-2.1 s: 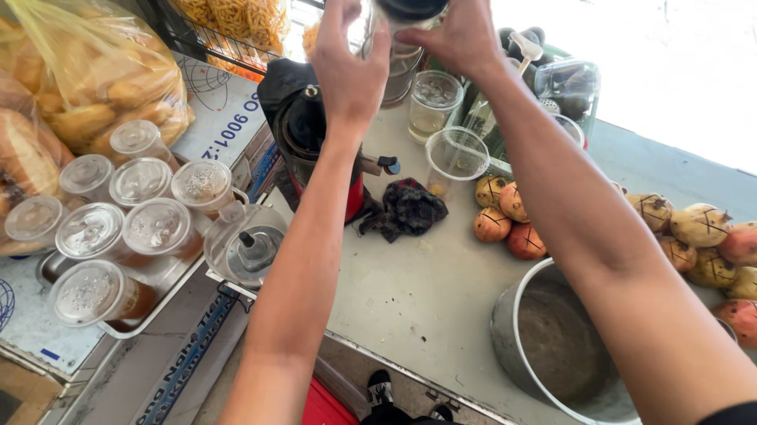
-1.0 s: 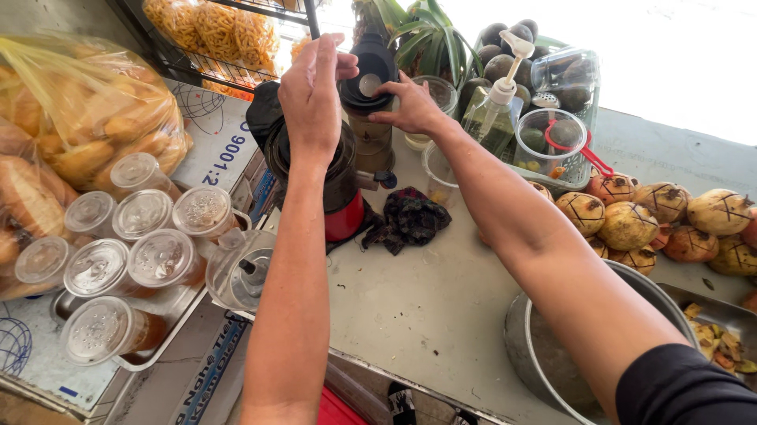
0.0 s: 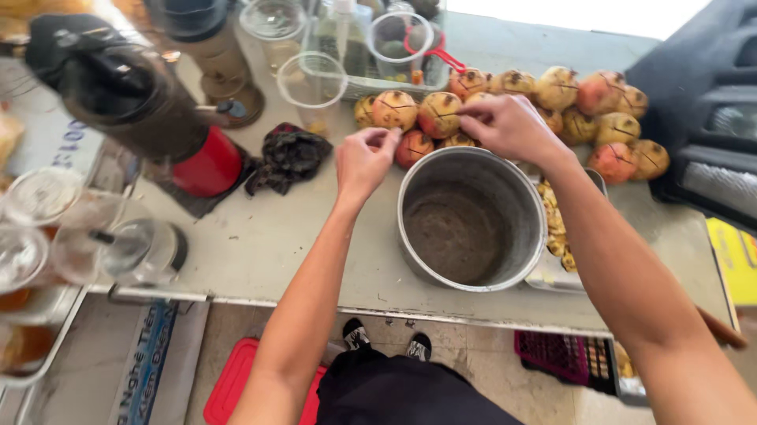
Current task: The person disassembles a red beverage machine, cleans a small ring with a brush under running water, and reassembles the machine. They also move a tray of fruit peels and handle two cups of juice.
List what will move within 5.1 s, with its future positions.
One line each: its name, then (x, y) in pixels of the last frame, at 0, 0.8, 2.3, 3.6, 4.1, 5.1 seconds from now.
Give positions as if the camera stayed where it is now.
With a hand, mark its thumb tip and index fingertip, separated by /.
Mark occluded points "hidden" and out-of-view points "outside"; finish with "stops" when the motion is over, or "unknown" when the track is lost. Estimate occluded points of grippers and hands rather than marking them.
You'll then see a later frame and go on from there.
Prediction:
dark cleaning cloth: (287, 158) (277, 195) (611, 146) (591, 280) (559, 242) (564, 285)
open clear plastic cup: (312, 90) (314, 104) (185, 209) stops
large metal pot: (470, 218) (470, 218) (465, 217) (296, 186) stops
metal tray of fruit peels: (562, 236) (562, 236) (562, 236) (552, 224) (489, 167) (509, 233)
left hand: (388, 134)/(380, 137) (255, 196)/(256, 189) (424, 178)/(421, 152) (511, 241)/(510, 214) (431, 202)/(423, 161) (483, 291)/(459, 250)
right hand: (457, 122)/(454, 111) (324, 122)/(330, 109) (630, 141)/(619, 138) (605, 267)/(605, 258) (572, 228)/(554, 207) (583, 278)/(576, 255)

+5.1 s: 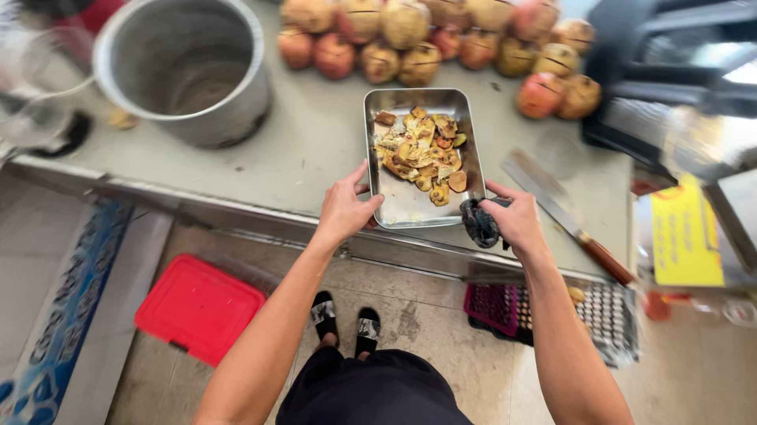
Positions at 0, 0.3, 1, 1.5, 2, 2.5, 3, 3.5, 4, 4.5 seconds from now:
dark cleaning cloth: (481, 222) (505, 228) (335, 135) (354, 126) stops
metal tray of fruit peels: (422, 157) (473, 159) (477, 149) stops
lidded cup of juice: outside outside outside outside outside outside outside outside outside (328, 19)
left hand: (376, 201)/(363, 162) (426, 186)/(421, 148) (315, 400)/(313, 404) (247, 420)/(250, 413) outside outside outside outside outside outside
right hand: (483, 204)/(485, 184) (518, 209)/(526, 195) (307, 114)/(310, 86) (36, 219)/(24, 208) outside outside outside/(14, 179) (11, 171)/(30, 181) (32, 121)/(53, 137) outside/(407, 25)

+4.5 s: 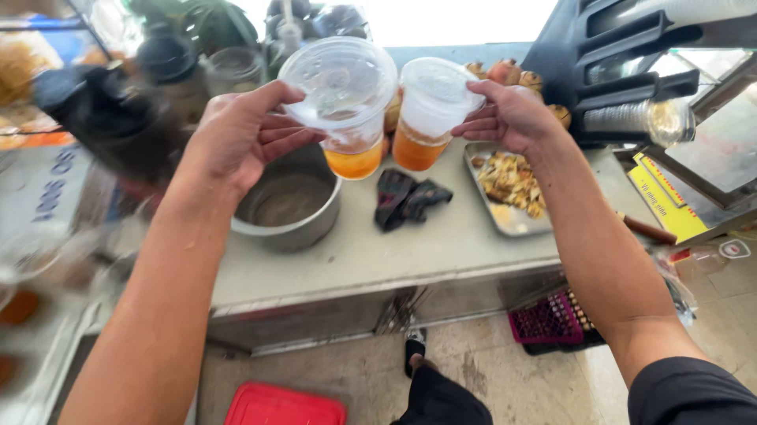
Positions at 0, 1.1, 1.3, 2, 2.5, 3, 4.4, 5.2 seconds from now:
lidded cup of juice: (431, 113) (526, 53) (538, 40) (528, 32) (529, 40) stops
lidded cup of juice: (345, 106) (476, 42) (486, 38) (502, 37) (497, 43) stops
left hand: (290, 91)/(301, 101) (472, 23)/(467, 34) (480, 23)/(477, 34) (498, 18)/(494, 29) outside (187, 89)/(195, 87) outside outside
right hand: (474, 83)/(467, 104) (528, 24)/(522, 35) (537, 18)/(533, 28) (528, 28)/(530, 30) (459, 1)/(448, 4) (232, 88)/(222, 100) outside outside/(21, 185)

